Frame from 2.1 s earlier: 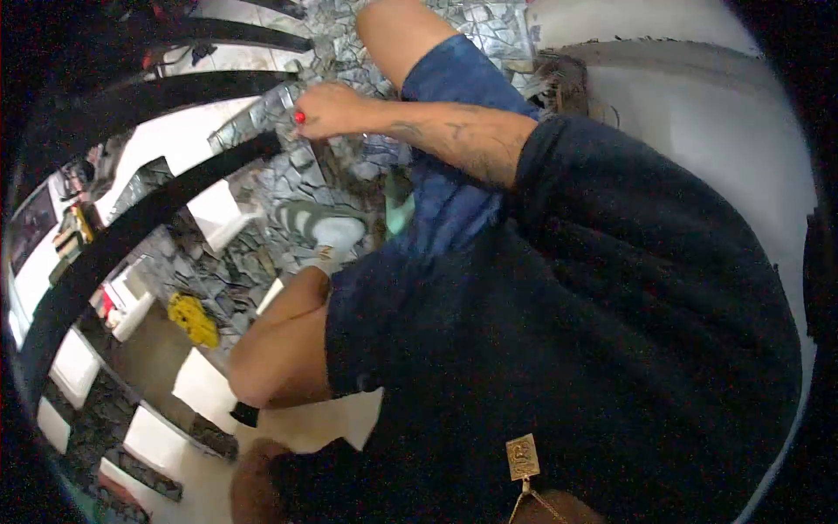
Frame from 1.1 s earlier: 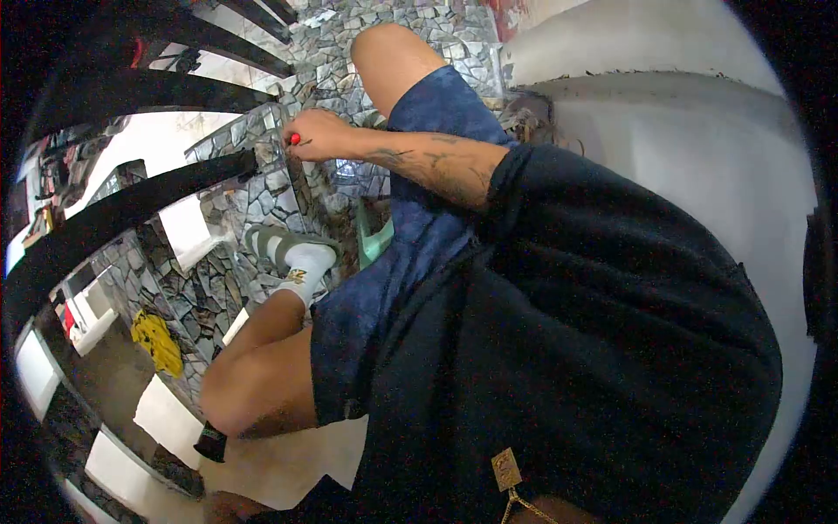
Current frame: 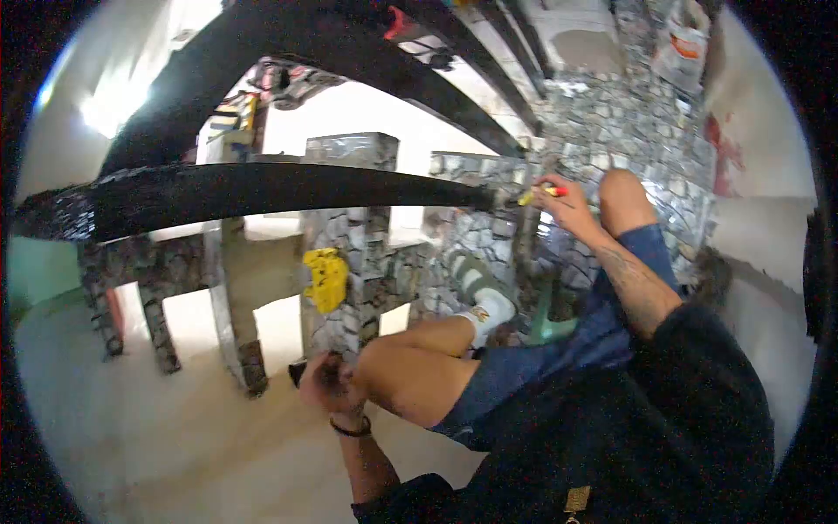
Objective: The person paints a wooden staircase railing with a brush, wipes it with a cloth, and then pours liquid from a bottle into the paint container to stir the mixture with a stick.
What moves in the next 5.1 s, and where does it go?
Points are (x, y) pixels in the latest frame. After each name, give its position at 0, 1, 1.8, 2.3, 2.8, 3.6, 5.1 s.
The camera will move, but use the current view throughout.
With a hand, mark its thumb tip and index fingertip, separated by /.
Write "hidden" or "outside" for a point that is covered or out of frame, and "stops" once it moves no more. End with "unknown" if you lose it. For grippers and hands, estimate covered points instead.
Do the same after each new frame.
yellow paintbrush with red tip: (533, 195) (533, 149) (162, 59) (160, 51) (177, 82) outside (126, 94)
left hand: (345, 360)/(320, 351) (459, 290)/(449, 260) (456, 303)/(446, 272) (451, 301)/(444, 270) (462, 300)/(447, 271) (461, 305)/(447, 273) (465, 296)/(451, 264)
right hand: (534, 192)/(535, 190) (551, 142)/(547, 137) (166, 27)/(172, 2) (162, 19)/outside (182, 46)/(185, 20) outside (127, 64)/(137, 41)

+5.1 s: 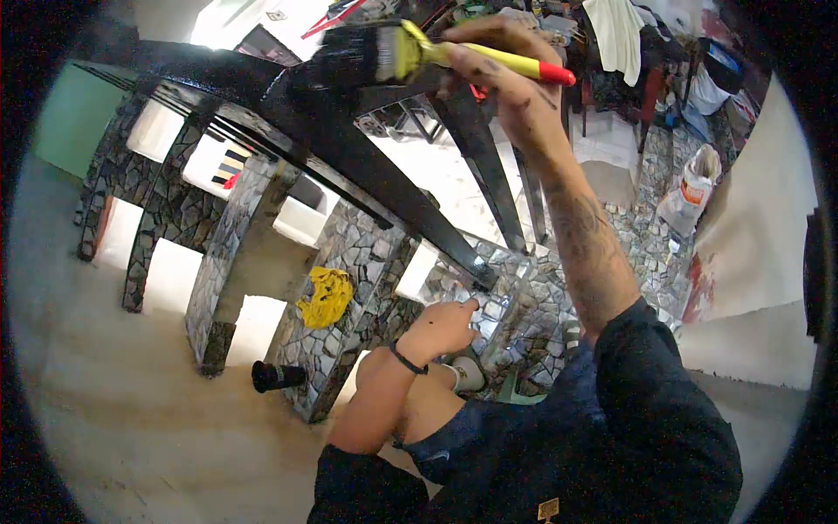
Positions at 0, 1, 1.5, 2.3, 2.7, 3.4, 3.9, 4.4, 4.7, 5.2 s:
yellow paintbrush with red tip: (432, 54) (566, 72) (454, 82) (510, 62) (464, 87) (518, 59) (420, 95) (548, 61) (572, 60) (528, 57)
right hand: (466, 49)/(459, 34) (558, 69)/(559, 66) (452, 93)/(458, 79) (502, 74)/(509, 65) (471, 97)/(464, 87) (512, 62)/(521, 58) (414, 125)/(420, 98) (558, 60)/(553, 56) (574, 57)/(572, 55) (520, 63)/(529, 58)

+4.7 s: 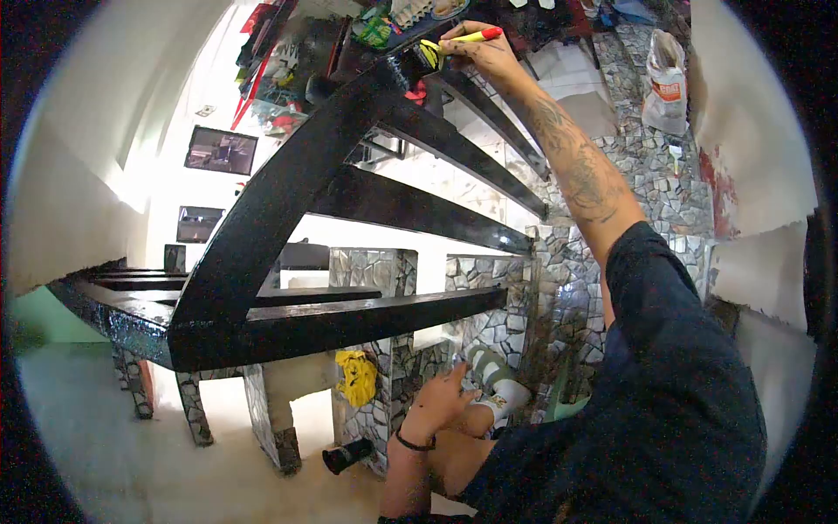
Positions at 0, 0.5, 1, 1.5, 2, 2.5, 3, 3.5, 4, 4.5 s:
yellow paintbrush with red tip: (443, 48) (366, 111) (335, 157) (538, 102) (691, 236) (693, 201) (784, 307) (775, 229) (727, 130) (683, 147)
black paint cup: (346, 456) (346, 456) (346, 456) (346, 456) (346, 456) (341, 455) (326, 459) (413, 429) (627, 144) (732, 204)
left hand: (478, 393)/(464, 364) (472, 395)/(463, 369) (483, 385)/(476, 357) (448, 428)/(440, 395) (331, 475)/(329, 486) (354, 448)/(347, 472) (337, 439)/(322, 449) (481, 455)/(443, 414) (668, 192)/(658, 174) (740, 238)/(701, 184)
right hand: (441, 43)/(440, 41) (361, 125)/(367, 112) (341, 157)/(339, 148) (542, 100)/(540, 95) (683, 232)/(684, 233) (694, 210)/(693, 183) (764, 290)/(769, 271) (787, 246)/(783, 227) (744, 140)/(731, 133) (728, 217)/(711, 195)

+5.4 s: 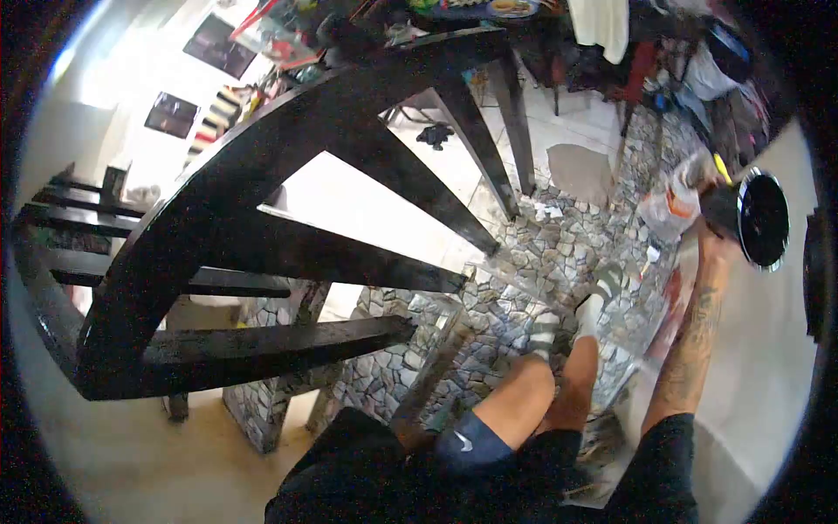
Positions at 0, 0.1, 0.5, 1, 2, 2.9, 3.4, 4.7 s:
yellow paintbrush with red tip: (721, 170) (715, 152) (730, 191) (713, 281) (681, 262) (598, 297) (629, 311) (597, 302)
black paint cup: (749, 217) (748, 201) (765, 255) (731, 352) (531, 247) (570, 276) (569, 265) (568, 261)
left hand: (509, 394)/(503, 384) (537, 375)/(531, 364) (533, 345)/(533, 336) (485, 414)/(470, 356) (544, 275)/(518, 219) (574, 300)/(564, 233) (564, 284)/(554, 233) (558, 283)/(557, 239)
right hand: (733, 211)/(727, 191) (741, 195)/(726, 172) (764, 243)/(750, 213) (734, 362)/(738, 329) (692, 279)/(696, 270) (606, 313)/(607, 300) (671, 312)/(655, 311) (613, 335)/(613, 315)

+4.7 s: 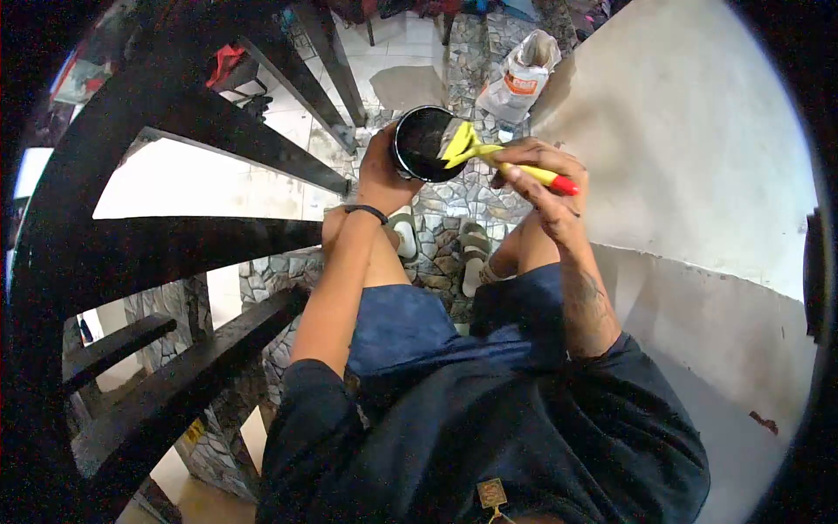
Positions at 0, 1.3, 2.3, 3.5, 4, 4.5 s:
yellow paintbrush with red tip: (477, 149) (462, 161) (493, 152) (475, 164) (497, 168) (501, 171)
left hand: (425, 169)/(407, 127) (422, 165)/(402, 131) (421, 167)/(403, 131) (422, 166)/(406, 130) (422, 169)/(403, 133) (419, 174)/(394, 138)
right hand: (508, 173)/(499, 158) (492, 164)/(481, 154) (519, 152)/(507, 142) (516, 158)/(500, 156) (538, 163)/(524, 159) (540, 175)/(526, 163)

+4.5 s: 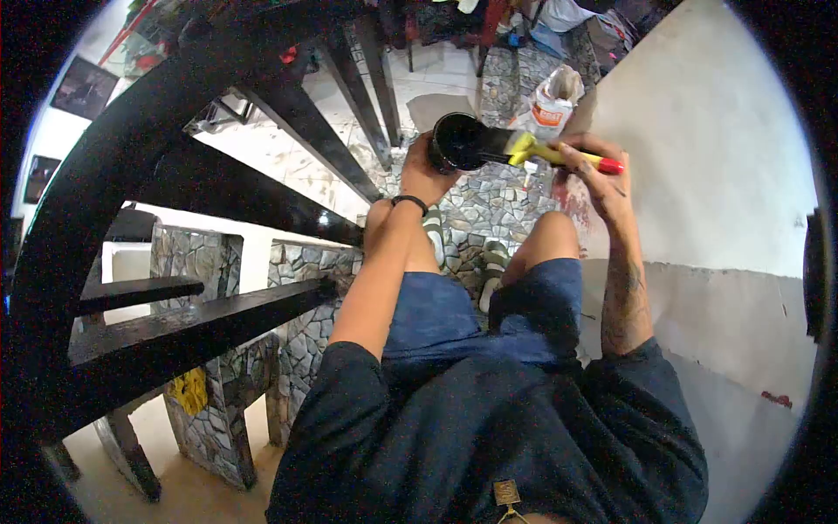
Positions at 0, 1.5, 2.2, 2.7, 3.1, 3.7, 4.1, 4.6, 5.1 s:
yellow paintbrush with red tip: (534, 149) (552, 144) (568, 145) (539, 140) (561, 147) (544, 95) (434, 8) (396, 2) outside
black paint cup: (456, 143) (467, 130) (467, 129) (473, 133) (466, 131) (431, 128) (415, 130) (369, 162) (351, 199)
left hand: (460, 170)/(443, 137) (475, 155)/(461, 125) (478, 156)/(461, 126) (480, 154)/(463, 125) (482, 152)/(460, 125) (461, 150)/(442, 132) (450, 140)/(420, 119) (401, 168)/(391, 153) (400, 197)/(386, 186)
right hand: (563, 150)/(553, 146) (574, 148)/(564, 145) (601, 137)/(583, 139) (575, 133)/(555, 143) (585, 138)/(577, 139) (576, 98)/(555, 93) (447, 8)/(439, 6) (399, 6)/(399, 1) (408, 1)/outside

